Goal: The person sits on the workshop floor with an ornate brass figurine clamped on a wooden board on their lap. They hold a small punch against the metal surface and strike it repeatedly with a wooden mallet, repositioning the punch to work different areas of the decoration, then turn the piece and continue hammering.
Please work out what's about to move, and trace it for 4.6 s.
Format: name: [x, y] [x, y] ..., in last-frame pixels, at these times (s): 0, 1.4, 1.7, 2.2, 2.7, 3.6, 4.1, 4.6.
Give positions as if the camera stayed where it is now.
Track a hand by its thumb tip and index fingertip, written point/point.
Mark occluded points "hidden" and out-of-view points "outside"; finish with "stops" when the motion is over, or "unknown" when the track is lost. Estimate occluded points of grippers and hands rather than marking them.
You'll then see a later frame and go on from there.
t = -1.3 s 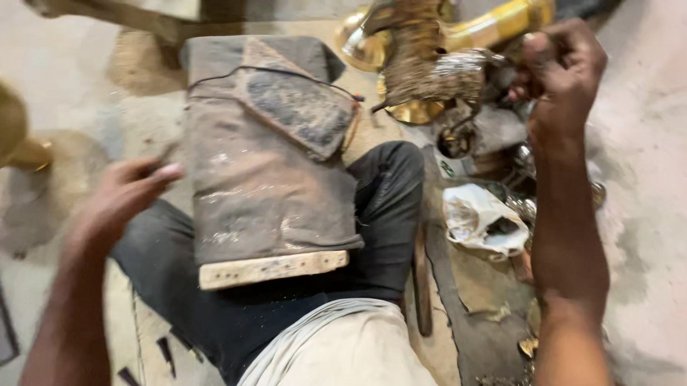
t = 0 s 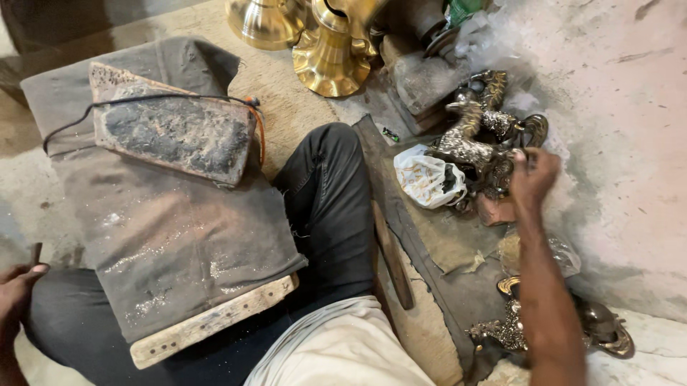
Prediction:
ornate metal horse figurine: [472, 145] [404, 170] stops
ornate metal horse figurine with ball: [515, 325] [473, 255] [277, 247] [161, 278] [149, 271] stops
black cord with orange ends: [156, 96] [156, 96] [156, 96] [156, 96] [109, 100] [170, 201] [187, 202] [173, 202]
slim brown metal punch: [35, 255] [50, 250] [46, 254] [17, 264] outside [78, 211] hidden hidden
left hand: [59, 242]/[51, 248] [70, 234]/[72, 244] [50, 237]/[49, 243] [11, 244]/[22, 245] [18, 145]/[5, 122] [124, 220]/[130, 204] [107, 208]/[107, 196] [133, 269]/[142, 263]
right hand: [518, 139]/[523, 134] [501, 253]/[489, 246] [395, 259]/[333, 233] [259, 186]/[215, 168] [165, 84]/[172, 84] [232, 185]/[237, 177] [294, 194]/[301, 189] [254, 205]/[239, 185]

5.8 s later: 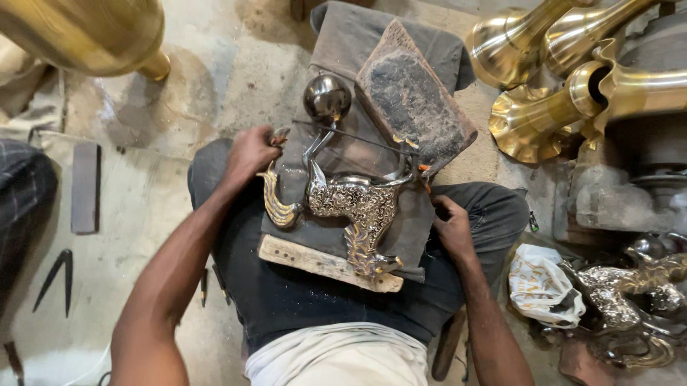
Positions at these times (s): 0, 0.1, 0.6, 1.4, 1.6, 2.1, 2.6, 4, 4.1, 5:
slim brown metal punch: [279, 135] [256, 132] [166, 185] [156, 282] [146, 288] [190, 286] stops
dark punch with brass-colored tip: [204, 287] [204, 287] [204, 287] [204, 287] [204, 287] [189, 291] [200, 287] [362, 168] [376, 172] [427, 223]
wooden mallet stick: [449, 341] [449, 341] [449, 341] [449, 341] [449, 341] [449, 341] [449, 341] [456, 340] [460, 335] [481, 243]
left hand: [291, 144]/[277, 138] [275, 141]/[259, 136] [189, 182]/[180, 181] [176, 287]/[138, 262] [171, 290]/[155, 281] [188, 293]/[168, 299] [186, 295]/[173, 299] [365, 205]/[377, 165] [369, 209]/[385, 170] [393, 222]/[437, 213]
right hand: [416, 197]/[415, 187] [433, 195]/[434, 186] outside outside outside [513, 385]/[510, 377] outside [459, 306]/[475, 300] [464, 299]/[478, 303] [441, 304]/[464, 286]

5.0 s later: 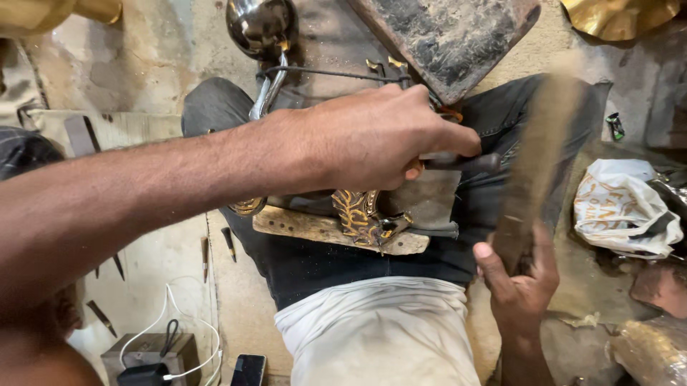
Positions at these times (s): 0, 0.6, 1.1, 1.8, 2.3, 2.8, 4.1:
dark punch with brass-colored tip: [456, 164] [461, 143] [354, 159] hidden hidden [351, 185] [358, 188]
wooden mallet stick: [537, 166] [512, 172] [495, 104] [338, 150] [359, 156] [325, 129] [330, 76]
left hand: [411, 165]/[471, 147] [404, 154]/[466, 128] [365, 184]/[358, 131] [353, 193]/[335, 166] [353, 194]/[336, 163] [351, 193]/[340, 163] [362, 198]/[349, 163]
right hand: [482, 247]/[512, 223] [493, 256]/[507, 223] [507, 212]/[552, 148] [491, 213]/[465, 118] [474, 214]/[428, 114] [486, 215]/[441, 123] [519, 204]/[476, 114]

